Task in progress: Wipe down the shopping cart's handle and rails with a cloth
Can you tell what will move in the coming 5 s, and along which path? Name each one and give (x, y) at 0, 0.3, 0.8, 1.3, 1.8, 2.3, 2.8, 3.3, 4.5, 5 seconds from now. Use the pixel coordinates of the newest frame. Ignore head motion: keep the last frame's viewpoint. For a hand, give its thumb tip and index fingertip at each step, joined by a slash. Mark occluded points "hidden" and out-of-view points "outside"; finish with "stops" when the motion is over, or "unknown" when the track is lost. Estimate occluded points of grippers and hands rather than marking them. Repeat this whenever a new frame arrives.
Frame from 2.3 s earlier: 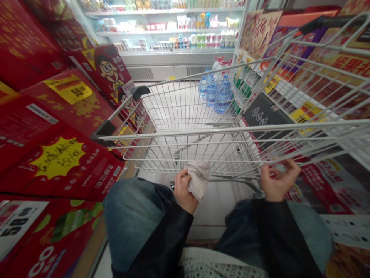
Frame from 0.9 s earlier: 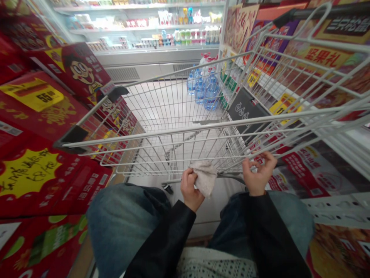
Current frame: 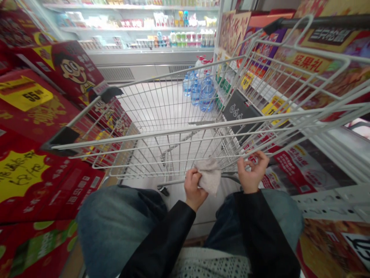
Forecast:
light grey cleaning cloth: (209, 176) (229, 173) (243, 175) (239, 167) (247, 168) (200, 172) (230, 170) (179, 173) (199, 173) (146, 175)
left hand: (205, 181)/(204, 177) (219, 183)/(222, 177) (231, 183)/(238, 174) (222, 176)/(230, 161) (231, 175)/(238, 162) (192, 178)/(194, 165) (212, 178)/(220, 164) (173, 181)/(175, 166) (186, 179)/(190, 166) (144, 181)/(140, 169)
right hand: (241, 159)/(253, 154) (241, 158)/(254, 153) (256, 160)/(255, 154) (264, 161)/(255, 154) (249, 161)/(254, 154) (244, 156)/(254, 154) stops

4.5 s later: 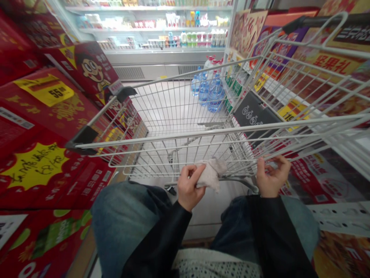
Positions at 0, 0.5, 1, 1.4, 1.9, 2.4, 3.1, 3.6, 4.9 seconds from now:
light grey cleaning cloth: (210, 175) (158, 172) (192, 174) (149, 174) (188, 176) (141, 177) (163, 179) (124, 177) (118, 175)
left hand: (197, 180)/(202, 167) (156, 179)/(153, 166) (181, 181)/(185, 167) (147, 179)/(142, 168) (179, 181)/(181, 168) (141, 181)/(133, 171) (156, 185)/(155, 172) (125, 183)/(117, 174) (117, 179)/(107, 174)

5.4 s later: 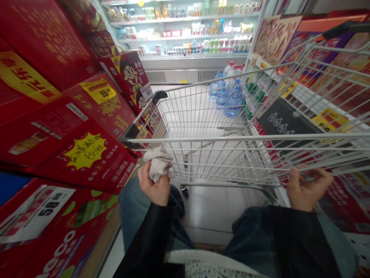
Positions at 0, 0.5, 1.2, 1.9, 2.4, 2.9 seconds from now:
light grey cleaning cloth: (158, 163) (138, 163) (150, 170) (155, 167) (151, 167) (157, 168)
left hand: (163, 169)/(154, 161) (148, 165)/(141, 163) (154, 172)/(149, 166) (153, 178)/(150, 167) (159, 161)/(140, 160) (169, 165)/(157, 165)

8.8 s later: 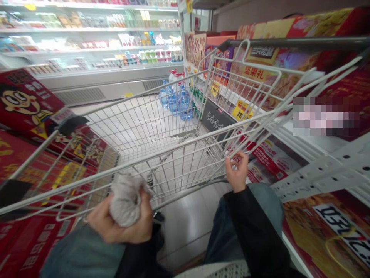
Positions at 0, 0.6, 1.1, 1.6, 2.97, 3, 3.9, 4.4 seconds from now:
light grey cleaning cloth: (128, 198) (155, 192) (167, 184) (182, 177) (210, 166) (212, 164) (215, 168) (219, 167)
left hand: (145, 191)/(117, 197) (166, 187)/(147, 188) (177, 183)/(161, 175) (186, 182)/(182, 172) (212, 169)/(217, 160) (213, 167)/(218, 158) (221, 171)/(227, 163) (223, 172)/(229, 161)
right hand: (227, 158)/(234, 155) (227, 159)/(234, 156) (227, 159)/(234, 156) (227, 159)/(234, 156) (230, 161)/(235, 155) (230, 161)/(235, 155) (237, 165)/(234, 155) (236, 165)/(234, 155)

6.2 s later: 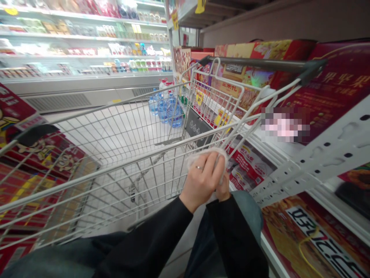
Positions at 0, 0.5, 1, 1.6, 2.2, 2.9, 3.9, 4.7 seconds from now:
light grey cleaning cloth: (209, 162) (217, 147) (206, 159) (197, 158) (182, 169) (173, 172) (152, 183) (138, 191)
left hand: (219, 168)/(224, 157) (226, 153)/(231, 139) (212, 164)/(216, 150) (198, 164)/(201, 149) (183, 174)/(186, 161) (177, 177)/(176, 163) (155, 185)/(150, 170) (145, 194)/(133, 176)

